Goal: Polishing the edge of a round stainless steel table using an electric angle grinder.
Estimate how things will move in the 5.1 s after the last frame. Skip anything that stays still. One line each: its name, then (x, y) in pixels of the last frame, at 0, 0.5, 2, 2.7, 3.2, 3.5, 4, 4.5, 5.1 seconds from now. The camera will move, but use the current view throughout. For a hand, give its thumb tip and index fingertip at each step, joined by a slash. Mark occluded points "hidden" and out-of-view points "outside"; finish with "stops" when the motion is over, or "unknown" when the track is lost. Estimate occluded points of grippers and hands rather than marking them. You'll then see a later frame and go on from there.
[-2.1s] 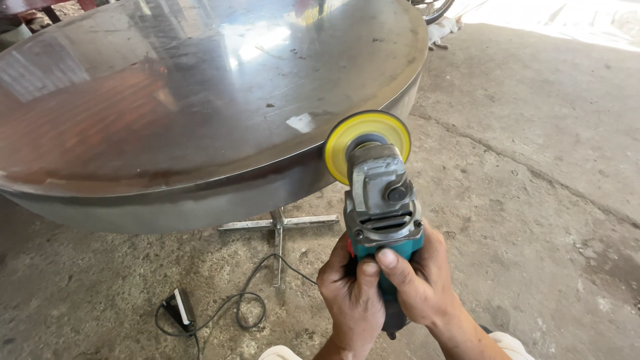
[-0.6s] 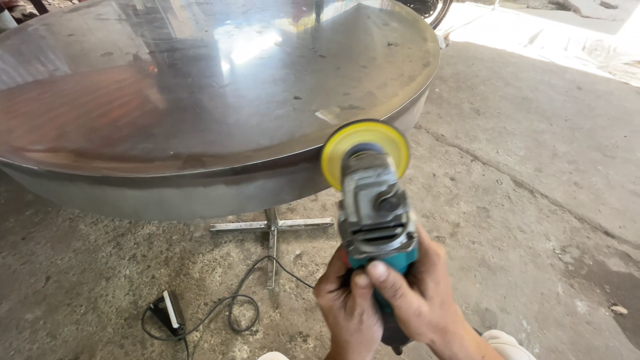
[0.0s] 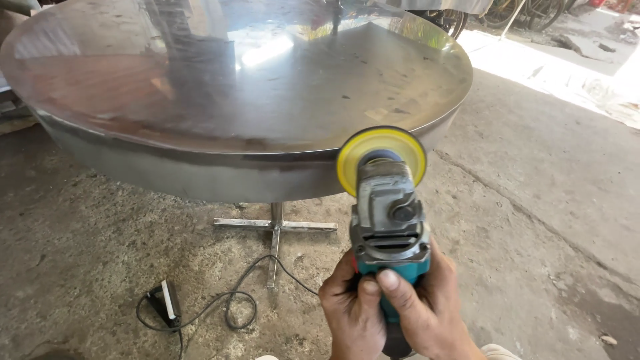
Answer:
teal angle grinder with yellow disc: (389, 235) (354, 241) (458, 179) (386, 247) (360, 256) (383, 251) (348, 257) (470, 224) (494, 191)
left hand: (374, 283)/(384, 250) (355, 286)/(372, 253) (454, 202)/(446, 193) (367, 295)/(381, 264) (336, 306)/(363, 267) (348, 305)/(370, 265) (313, 313)/(344, 274) (456, 273)/(439, 230) (496, 234)/(467, 198)
right hand: (388, 272)/(391, 242) (357, 281)/(367, 229) (462, 195)/(442, 187) (377, 285)/(387, 237) (346, 296)/(370, 243) (359, 293)/(375, 250) (330, 304)/(352, 252) (486, 272)/(471, 229) (511, 230)/(483, 196)

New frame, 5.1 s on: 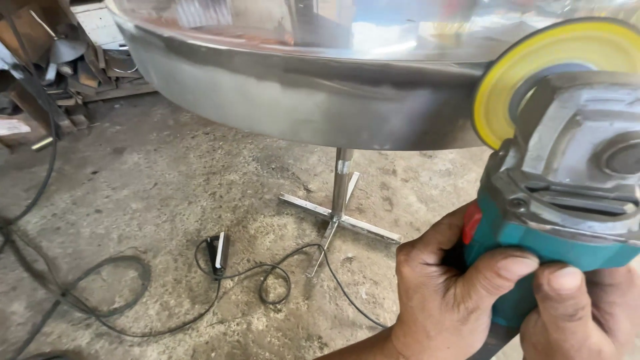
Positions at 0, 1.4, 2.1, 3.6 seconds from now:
teal angle grinder with yellow disc: (560, 205) (292, 208) (354, 219) (281, 209)
left hand: (528, 256)/(515, 206) (243, 211)/(298, 204) (288, 214)/(342, 216) (218, 210)/(282, 221)
right hand: (572, 266)/(554, 217) (266, 238)/(317, 221) (328, 262)/(368, 249) (241, 236)/(307, 223)

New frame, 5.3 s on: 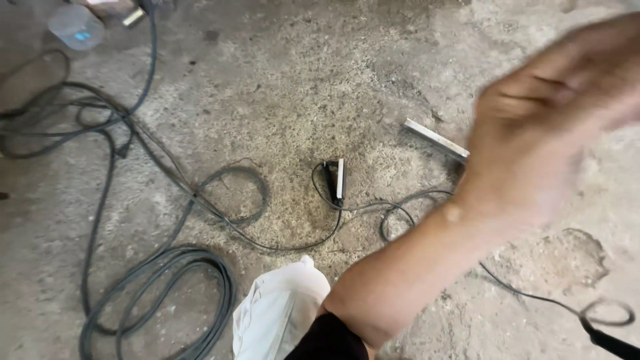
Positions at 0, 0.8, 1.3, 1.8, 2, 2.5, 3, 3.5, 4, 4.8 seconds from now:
left hand: (521, 69)/(548, 72) outside unknown

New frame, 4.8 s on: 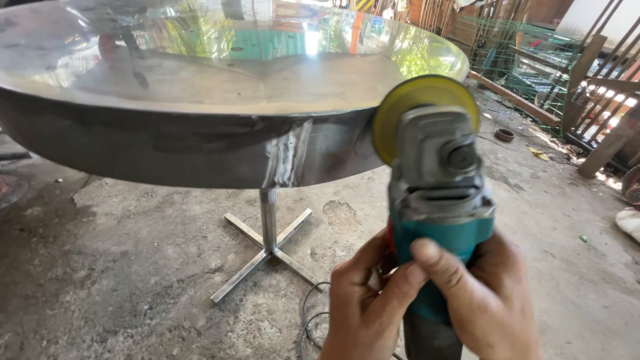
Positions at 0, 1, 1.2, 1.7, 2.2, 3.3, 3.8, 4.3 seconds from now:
teal angle grinder with yellow disc: (440, 202) (490, 173) (482, 182) (445, 220) (492, 196) (450, 211) (435, 214) (423, 193)
left hand: (416, 263)/(414, 225) (476, 227)/(462, 200) (472, 241)/(454, 207) (440, 281)/(420, 239) (490, 253)/(469, 217) (438, 273)/(431, 236) (417, 277)/(414, 234) (389, 262)/(401, 226)
right hand: (422, 245)/(421, 223) (488, 203)/(463, 189) (481, 218)/(456, 201) (447, 272)/(426, 229) (497, 230)/(468, 208) (443, 248)/(434, 230) (421, 256)/(417, 235) (404, 241)/(411, 216)

